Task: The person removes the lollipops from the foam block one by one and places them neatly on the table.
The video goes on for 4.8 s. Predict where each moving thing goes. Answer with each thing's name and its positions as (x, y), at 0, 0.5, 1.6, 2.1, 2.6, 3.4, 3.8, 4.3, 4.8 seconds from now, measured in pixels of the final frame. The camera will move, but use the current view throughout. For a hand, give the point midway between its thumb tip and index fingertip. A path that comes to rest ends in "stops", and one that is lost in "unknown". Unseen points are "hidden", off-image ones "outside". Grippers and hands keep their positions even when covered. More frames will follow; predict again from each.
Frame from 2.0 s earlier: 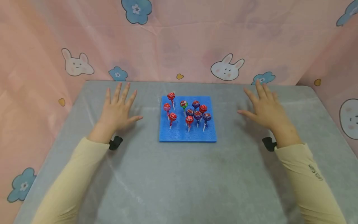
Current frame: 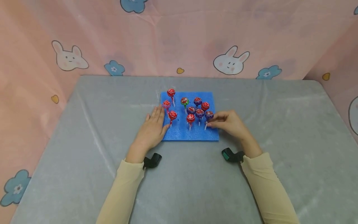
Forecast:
purple lollipop: (209, 117) (209, 117) (226, 107) (223, 110) (223, 111) (224, 123) stops
right hand: (213, 124) (214, 123) (228, 113) (230, 114) (230, 116) (230, 117) (231, 115) (227, 112) (219, 108)

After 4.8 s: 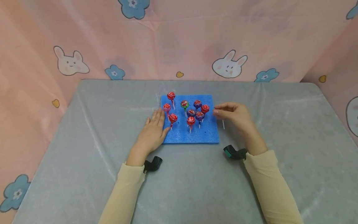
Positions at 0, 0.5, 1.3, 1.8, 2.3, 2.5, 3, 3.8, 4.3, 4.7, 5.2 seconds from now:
red lollipop: (205, 110) (205, 110) (205, 110) (205, 110) (205, 110) (205, 110) (207, 109) (211, 106) (221, 104) (226, 104) (231, 106)
right hand: (219, 110) (213, 106) (211, 109) (211, 110) (211, 110) (212, 109) (213, 108) (217, 105) (227, 102) (231, 102) (236, 103)

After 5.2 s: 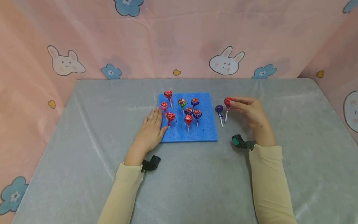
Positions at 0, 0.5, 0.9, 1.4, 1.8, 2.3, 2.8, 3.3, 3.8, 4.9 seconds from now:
red lollipop: (228, 104) (230, 106) (229, 109) stops
right hand: (233, 100) (235, 104) (234, 107) (233, 107) (232, 108) (232, 108) (232, 108) (234, 108) (235, 107) (227, 102)

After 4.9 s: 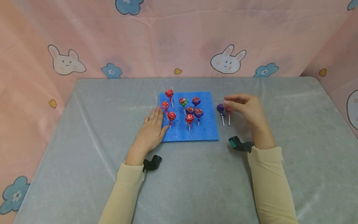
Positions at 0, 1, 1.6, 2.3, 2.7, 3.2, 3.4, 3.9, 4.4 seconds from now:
purple lollipop: (199, 114) (199, 114) (199, 115) (198, 115) (198, 115) (199, 114) (200, 112) (208, 107) (220, 102)
right hand: (228, 101) (208, 114) (205, 119) (205, 120) (205, 120) (205, 119) (206, 117) (212, 112) (223, 108)

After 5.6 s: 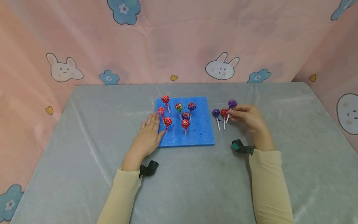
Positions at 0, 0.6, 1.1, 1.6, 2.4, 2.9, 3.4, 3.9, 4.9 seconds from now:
purple lollipop: (232, 106) (233, 112) (232, 114) (231, 114) (229, 118) stops
right hand: (234, 112) (237, 116) (236, 117) (235, 119) (237, 118) (232, 112) (221, 109) (208, 107) (198, 110)

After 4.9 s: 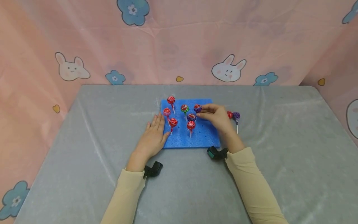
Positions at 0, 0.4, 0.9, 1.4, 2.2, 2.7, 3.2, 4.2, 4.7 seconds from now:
purple lollipop: (197, 110) (197, 109) (198, 110) (200, 109) (216, 109) (230, 107) (240, 106) (245, 116) (244, 117)
right hand: (204, 112) (203, 115) (203, 115) (204, 113) (220, 114) (232, 113) (241, 112) (249, 121) (249, 122)

